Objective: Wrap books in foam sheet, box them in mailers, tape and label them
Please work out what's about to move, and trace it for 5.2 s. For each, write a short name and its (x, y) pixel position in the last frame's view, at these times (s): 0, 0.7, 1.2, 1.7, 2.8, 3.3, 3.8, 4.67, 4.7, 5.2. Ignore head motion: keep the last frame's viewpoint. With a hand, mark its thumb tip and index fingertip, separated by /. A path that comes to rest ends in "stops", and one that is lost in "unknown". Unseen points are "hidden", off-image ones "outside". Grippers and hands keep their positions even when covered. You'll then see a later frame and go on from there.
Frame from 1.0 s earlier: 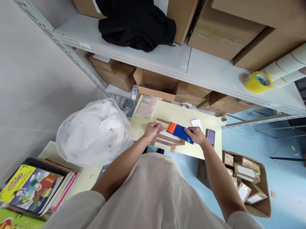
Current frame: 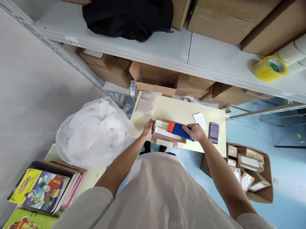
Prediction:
blue and orange tape dispenser: (179, 130) (202, 136) (197, 134) (206, 139) (200, 135) (203, 138) stops
small cardboard mailer box: (166, 134) (176, 130) (175, 128) (180, 128) (177, 132) (177, 129) (173, 130) (183, 129) (184, 129) (178, 127)
left hand: (155, 122)/(155, 120) (161, 137)/(167, 118) (183, 144)/(187, 125) (184, 144)/(190, 129) (157, 124)/(150, 116) (162, 124)/(159, 114) (161, 120)/(161, 118) (157, 129)/(157, 127) (158, 128)/(158, 126) (154, 117)/(151, 112)
right hand: (183, 126)/(186, 132) (203, 132)/(210, 139) (199, 130)/(204, 136) (206, 135)/(212, 143) (197, 142)/(201, 135) (187, 131)/(191, 123) (187, 125)/(186, 123) (186, 139)/(190, 128) (186, 138)/(191, 127) (193, 129)/(192, 125)

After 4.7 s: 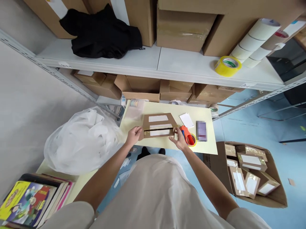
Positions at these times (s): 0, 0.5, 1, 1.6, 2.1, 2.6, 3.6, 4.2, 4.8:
small cardboard mailer box: (159, 126) (155, 126) (154, 125) (154, 126) (154, 132) (159, 121) (159, 121) (157, 121) (157, 123)
foam-wrapped book: (136, 109) (136, 109) (136, 109) (136, 109) (136, 109) (136, 109) hidden (130, 92) (158, 117)
left hand: (141, 130)/(142, 129) (138, 121)/(135, 116) (141, 123)/(147, 121) (144, 121)/(147, 119) (143, 145)/(144, 121) (152, 133)/(147, 112) unknown
right hand: (170, 137)/(174, 126) (176, 128)/(175, 124) (167, 129)/(164, 128) (169, 134)/(165, 136) (165, 148)/(169, 124) (167, 135)/(174, 117) stops

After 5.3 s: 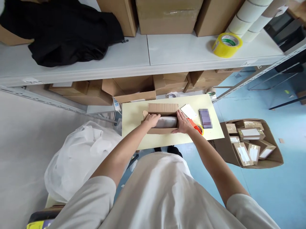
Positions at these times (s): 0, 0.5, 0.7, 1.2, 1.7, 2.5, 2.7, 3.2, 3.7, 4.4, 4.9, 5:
blue and orange tape dispenser: (196, 127) (196, 127) (196, 127) (196, 127) (196, 127) (196, 127) (193, 126) (192, 126) (185, 122) (172, 115) stops
small cardboard mailer box: (163, 121) (163, 121) (163, 121) (162, 123) (162, 123) (163, 123) (164, 121) (166, 120) (162, 120) (156, 125) stops
left hand: (155, 123)/(160, 119) (147, 130)/(137, 115) (148, 141)/(146, 117) (150, 132)/(150, 123) (150, 127)/(143, 120) (166, 133)/(163, 118) (166, 130)/(162, 116) (164, 127)/(162, 117) (157, 127)/(156, 118) (156, 117)/(156, 114) (146, 120)/(147, 121) (141, 123)/(142, 124)
right hand: (172, 132)/(177, 111) (186, 123)/(193, 114) (182, 131)/(187, 117) (177, 130)/(175, 121) (176, 121)/(177, 108) (172, 129)/(171, 119) (185, 129)/(186, 122) (189, 132)/(191, 130) unknown

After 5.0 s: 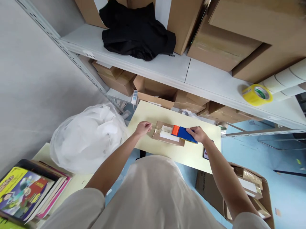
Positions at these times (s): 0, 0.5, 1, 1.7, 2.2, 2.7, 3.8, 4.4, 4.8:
blue and orange tape dispenser: (184, 134) (181, 134) (180, 135) (198, 142) (188, 137) (193, 141) (194, 143) (190, 150) (192, 152)
small cardboard mailer box: (169, 134) (169, 134) (170, 134) (176, 133) (169, 129) (168, 129) (163, 131) stops
left hand: (152, 125)/(152, 127) (154, 130)/(152, 128) (161, 132)/(158, 123) (159, 141)/(167, 124) (173, 146)/(176, 128) (174, 146)/(178, 132) (181, 145)/(181, 136) (147, 129)/(144, 122) (150, 136)/(147, 122)
right hand: (186, 129)/(192, 137) (182, 129)/(187, 137) (182, 130)/(186, 137) (198, 138)/(203, 145) (189, 135)/(193, 141) (192, 138)/(196, 144) (196, 144)/(197, 148) (186, 155)/(193, 148) (167, 141)/(175, 130)

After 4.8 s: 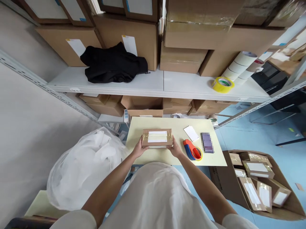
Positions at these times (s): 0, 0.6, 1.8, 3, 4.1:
blue and orange tape dispenser: (192, 150) (192, 150) (190, 147) (191, 145) (188, 157)
left hand: (150, 147)/(143, 135) (149, 135)/(149, 133) (167, 147)/(167, 129) (189, 132)/(187, 135) (178, 136)/(176, 134)
right hand: (167, 147)/(171, 134) (172, 136)/(172, 134) (190, 153)/(190, 153) (195, 151)/(194, 151) (190, 153)/(186, 157)

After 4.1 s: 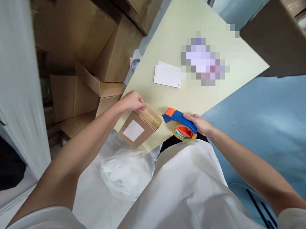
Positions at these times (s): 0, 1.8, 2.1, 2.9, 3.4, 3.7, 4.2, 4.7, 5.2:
blue and orange tape dispenser: (181, 124) (154, 115) (150, 108) (181, 129) (158, 117) (152, 115) (175, 135) (144, 109) (151, 113)
small cardboard mailer box: (139, 128) (141, 125) (141, 127) (141, 124) (138, 122) (134, 128) (135, 128) (133, 121) (134, 120)
left hand: (150, 108)/(145, 109) (134, 116)/(129, 103) (136, 113)/(132, 102) (135, 110)/(135, 104) (128, 124)/(116, 123) (144, 130)/(124, 115) (144, 130)/(124, 115) (139, 128)/(121, 119) (142, 126)/(123, 115)
right hand: (181, 114)/(180, 122) (157, 104)/(154, 111) (148, 94)/(150, 98) (193, 131)/(178, 117) (167, 121)/(157, 106) (162, 115)/(151, 105) (184, 139)/(174, 122) (154, 112)/(144, 102) (160, 116)/(150, 101)

